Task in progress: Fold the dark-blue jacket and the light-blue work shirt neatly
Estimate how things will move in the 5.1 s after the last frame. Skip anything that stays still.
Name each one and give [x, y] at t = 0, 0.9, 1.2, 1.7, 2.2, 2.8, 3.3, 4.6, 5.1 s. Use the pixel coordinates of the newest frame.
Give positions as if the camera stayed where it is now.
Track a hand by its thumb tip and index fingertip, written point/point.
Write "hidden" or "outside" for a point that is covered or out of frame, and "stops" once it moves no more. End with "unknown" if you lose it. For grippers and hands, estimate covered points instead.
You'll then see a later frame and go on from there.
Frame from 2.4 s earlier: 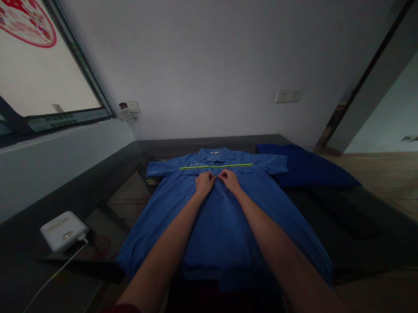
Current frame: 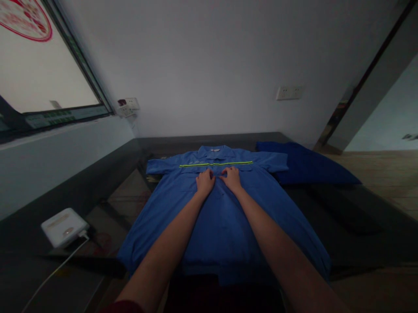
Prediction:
left hand: [214, 177]/[213, 174] [217, 181]/[220, 174] [219, 183]/[220, 175] [214, 186]/[219, 186] [215, 198]/[217, 196] [217, 200]/[217, 197] [219, 200]/[217, 199] [218, 196]/[218, 195] [219, 195]/[218, 195]
right hand: [220, 176]/[222, 174] [224, 177]/[225, 174] [225, 177]/[225, 174] [218, 198]/[217, 189] [221, 206]/[219, 195] [227, 198]/[223, 193] [230, 195]/[227, 194] [226, 195]/[221, 192] [224, 193]/[225, 191]

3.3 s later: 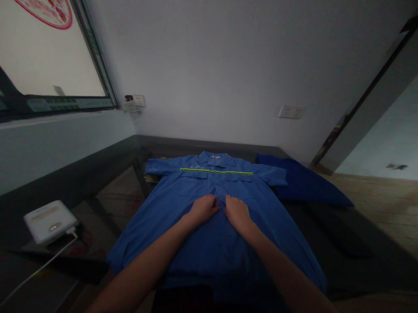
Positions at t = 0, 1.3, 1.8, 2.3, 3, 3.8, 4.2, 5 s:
left hand: [218, 209]/[216, 208] [219, 204]/[218, 204] [219, 203]/[218, 203] [219, 203]/[219, 204] [218, 203]/[219, 204] [214, 205]/[218, 206] [219, 203]/[217, 198] [215, 206]/[217, 198]
right hand: [230, 204]/[226, 203] [227, 204]/[221, 200] [224, 202]/[226, 200] [224, 204]/[226, 201] [223, 202]/[223, 202] [221, 207]/[220, 206] stops

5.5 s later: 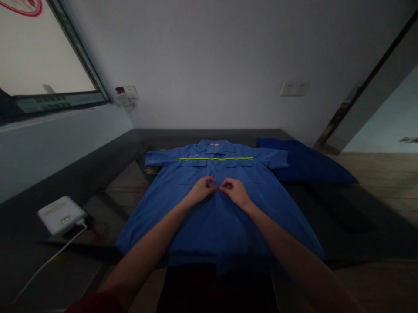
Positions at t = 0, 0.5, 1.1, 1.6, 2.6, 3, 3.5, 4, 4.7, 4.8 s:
left hand: [216, 189]/[217, 183] [217, 191]/[217, 183] [217, 194]/[217, 183] [218, 194]/[218, 183] [215, 190]/[218, 184] [214, 191]/[218, 184] [215, 192]/[215, 183] [213, 197]/[214, 187] [209, 222]/[220, 223] [211, 222]/[219, 220]
right hand: [219, 188]/[221, 189] [218, 187]/[222, 187] [218, 190]/[217, 190] [216, 188]/[220, 188] [220, 190]/[222, 190] [217, 189]/[220, 190] [223, 194]/[225, 194] [229, 218]/[228, 204] [219, 229]/[218, 225] [223, 230]/[218, 225]

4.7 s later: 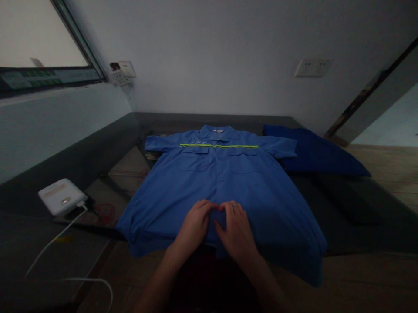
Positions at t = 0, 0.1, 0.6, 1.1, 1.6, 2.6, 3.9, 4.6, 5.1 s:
left hand: [210, 210]/[221, 210] [212, 209]/[220, 208] [216, 213]/[228, 212] [219, 214]/[221, 209] [219, 214]/[218, 216] [215, 212]/[220, 213] [218, 207]/[218, 200] [217, 210]/[217, 198] [217, 212]/[219, 200]
right hand: [220, 217]/[219, 212] [224, 218]/[219, 213] [225, 217]/[225, 205] [235, 215]/[233, 213] [231, 215]/[224, 209] [229, 211]/[220, 212] [224, 209]/[221, 214] [225, 208]/[222, 213] [224, 206]/[224, 210]

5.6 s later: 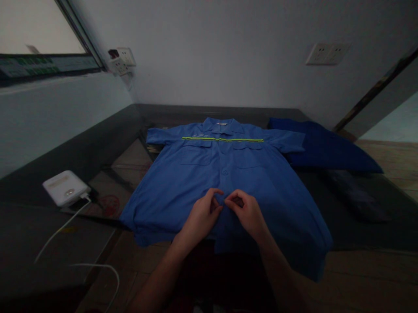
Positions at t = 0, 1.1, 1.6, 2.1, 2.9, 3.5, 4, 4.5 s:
left hand: [219, 207]/[224, 195] [220, 204]/[223, 199] [221, 205]/[225, 201] [223, 209]/[229, 203] [194, 138]/[198, 137] [188, 128]/[185, 124] [187, 124]/[186, 122] [191, 128]/[189, 122]
right hand: [225, 200]/[226, 203] [227, 208]/[223, 202] [233, 198]/[225, 203] [259, 204]/[252, 201] [267, 147]/[262, 147] [256, 132]/[258, 126] [253, 125]/[253, 126] [247, 129]/[249, 120]

